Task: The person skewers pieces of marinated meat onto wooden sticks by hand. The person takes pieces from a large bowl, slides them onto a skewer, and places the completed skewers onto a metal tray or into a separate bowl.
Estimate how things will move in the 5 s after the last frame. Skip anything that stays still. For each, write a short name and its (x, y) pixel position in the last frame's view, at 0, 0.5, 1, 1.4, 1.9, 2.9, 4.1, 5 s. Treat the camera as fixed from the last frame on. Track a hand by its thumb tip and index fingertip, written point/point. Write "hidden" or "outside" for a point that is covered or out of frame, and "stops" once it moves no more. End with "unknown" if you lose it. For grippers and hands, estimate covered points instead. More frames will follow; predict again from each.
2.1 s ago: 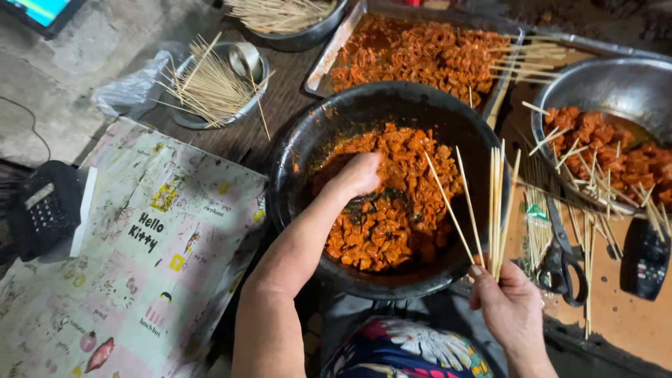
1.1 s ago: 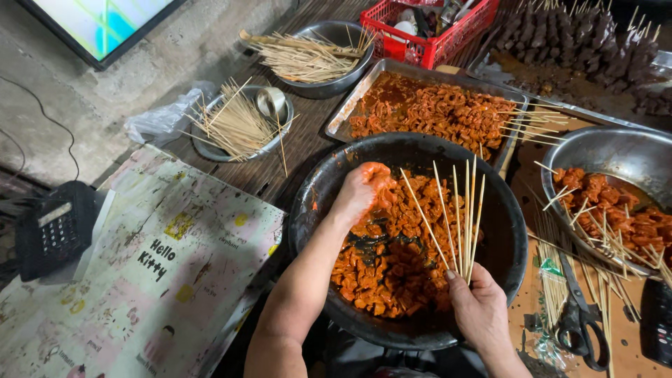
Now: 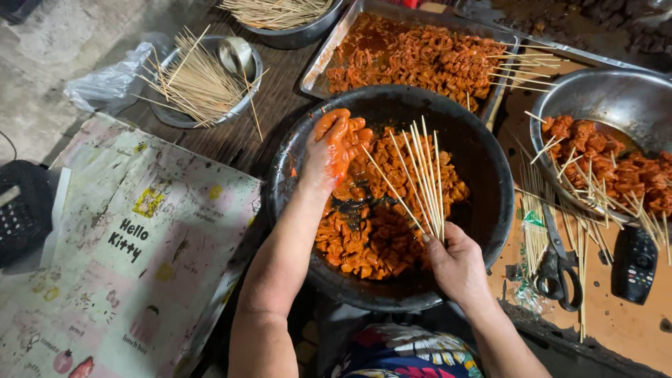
bunch of wooden skewers: (426, 183) (425, 183) (424, 181) (424, 181) (434, 179) (422, 184) (445, 180) (454, 177)
wooden skewer for marinated meat: (394, 190) (389, 189) (390, 191) (392, 194) (398, 192) (392, 193) (405, 183) (414, 180)
wooden skewer for marinated meat: (411, 183) (406, 183) (407, 182) (407, 182) (416, 178) (404, 182) (427, 179) (433, 178)
left hand: (339, 120)/(344, 113) (339, 123)/(345, 116) (348, 130)/(352, 121) (355, 137)/(358, 129) (357, 138)/(358, 128) (356, 137)/(364, 135) (344, 146)/(340, 137) (359, 184)/(361, 180)

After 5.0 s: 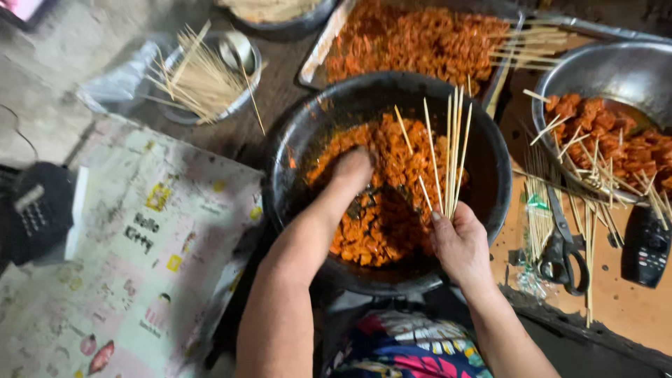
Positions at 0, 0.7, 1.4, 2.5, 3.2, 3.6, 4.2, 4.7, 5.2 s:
bunch of wooden skewers: (455, 154) (444, 157) (428, 161) (454, 151) (456, 149) (445, 153) (433, 159) (453, 147) (470, 145)
wooden skewer for marinated meat: (414, 160) (405, 164) (401, 180) (414, 161) (407, 160) (403, 164) (393, 171) (408, 161) (419, 149)
wooden skewer for marinated meat: (434, 156) (421, 158) (411, 165) (431, 155) (434, 151) (426, 156) (415, 162) (432, 149) (447, 140)
left hand: (362, 166)/(365, 162) (361, 126)/(363, 116) (374, 133)/(378, 126) (347, 149)/(353, 141) (353, 168)/(356, 164) (365, 132)/(375, 131) (355, 122)/(357, 113) (362, 136)/(363, 121) (341, 164)/(346, 164)

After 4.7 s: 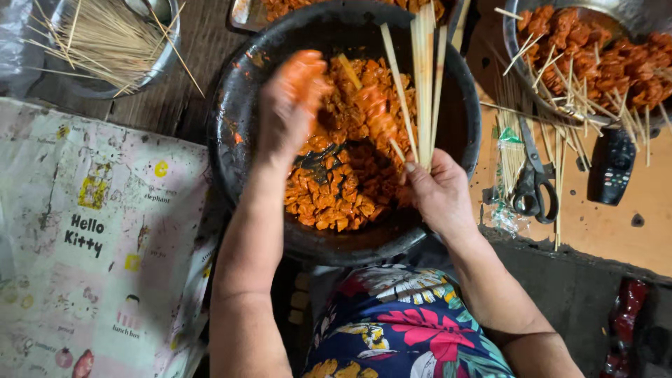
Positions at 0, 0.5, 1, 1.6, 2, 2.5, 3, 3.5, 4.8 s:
bunch of wooden skewers: (424, 88) (443, 85) (418, 90) (397, 102) (405, 101) (416, 102) (407, 101) (389, 114) (384, 112)
wooden skewer for marinated meat: (374, 110) (386, 95) (370, 109) (355, 123) (360, 121) (368, 122) (362, 120) (348, 135) (347, 133)
wooden skewer for marinated meat: (400, 93) (417, 80) (396, 95) (379, 108) (385, 108) (394, 107) (385, 104) (370, 120) (367, 119)
left hand: (318, 84)/(318, 65) (303, 118)/(309, 117) (313, 73)/(314, 62) (306, 66)/(307, 59) (339, 89)/(339, 74) (331, 148)/(332, 149) (300, 81)/(301, 72) (283, 76)/(289, 69) (313, 87)/(317, 75)
right hand: (410, 163)/(407, 164) (413, 157)/(412, 157) (407, 164)/(405, 170) (398, 170)/(396, 175) (402, 171)/(398, 169) (405, 173)/(403, 181) (400, 170)/(397, 175) (393, 181)/(391, 185) (391, 178)/(388, 180)

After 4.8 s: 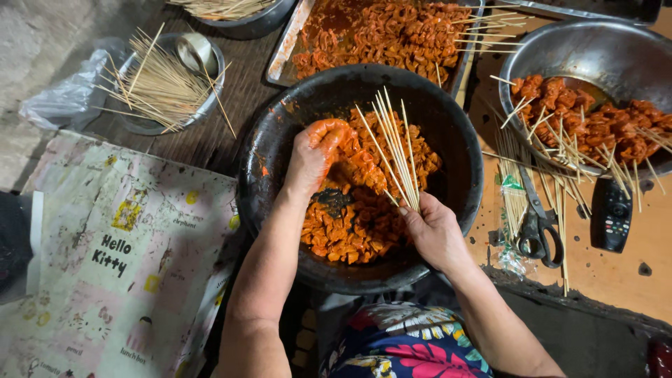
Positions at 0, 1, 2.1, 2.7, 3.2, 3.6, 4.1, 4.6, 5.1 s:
bunch of wooden skewers: (398, 151) (414, 148) (654, 66) (641, 121) (405, 153) (411, 159) (398, 161) (393, 166) (394, 166)
wooden skewer for marinated meat: (365, 168) (384, 169) (634, 125) hidden hidden hidden hidden hidden hidden
wooden skewer for marinated meat: (383, 156) (401, 149) hidden hidden (379, 152) (378, 162) (367, 170) (366, 175) (371, 178)
piece of orange marinated meat: hidden hidden hidden hidden hidden (340, 141) (327, 118) (327, 127) (364, 158)
left hand: (338, 129)/(342, 120) (384, 130)/(374, 119) (377, 164)/(370, 148) (323, 146)/(328, 135) (329, 165)/(332, 162) (344, 154)/(346, 144) (320, 116)/(326, 107) (321, 118)/(325, 108) (365, 155)/(372, 146)
right hand: (403, 209)/(401, 210) (408, 205)/(407, 209) (660, 128)/(662, 123) (616, 173)/(609, 167) (404, 215)/(401, 216) (404, 219)/(403, 211) (404, 221)/(400, 213) stops

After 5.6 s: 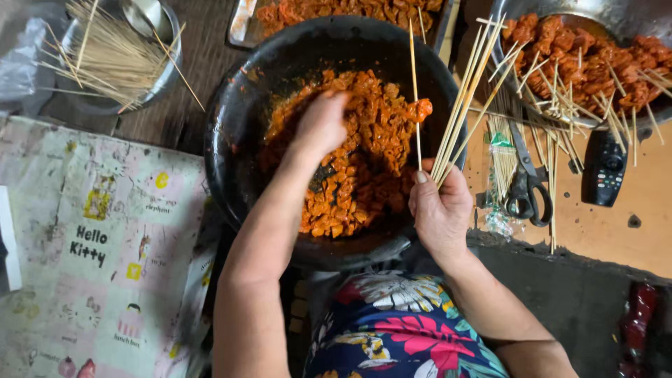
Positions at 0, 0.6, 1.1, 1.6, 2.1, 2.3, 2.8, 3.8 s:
bunch of wooden skewers: (466, 101) (475, 103) (484, 115) (471, 119) (409, 103) (374, 119) (372, 128) (403, 112)
wooden skewer for marinated meat: (416, 97) (422, 98) (443, 107) (430, 112) (370, 112) (351, 138) (348, 145) (363, 115)
piece of orange marinated meat: (420, 109) (424, 110) (443, 108) (430, 109) (377, 120) (355, 139) (354, 145) (371, 124)
left hand: (335, 118)/(343, 92) (324, 151)/(327, 151) (290, 133)/(295, 131) (317, 162)/(322, 160) (314, 104)/(322, 97) (300, 87)/(308, 81) (301, 91)/(303, 79) (276, 169)/(279, 170)
right hand: (422, 174)/(423, 167) (424, 172)/(426, 166) (434, 173)/(439, 166) (427, 174)/(432, 166) (401, 176)/(399, 170) (390, 184)/(385, 178) (390, 189)/(383, 180) (394, 177)/(393, 171)

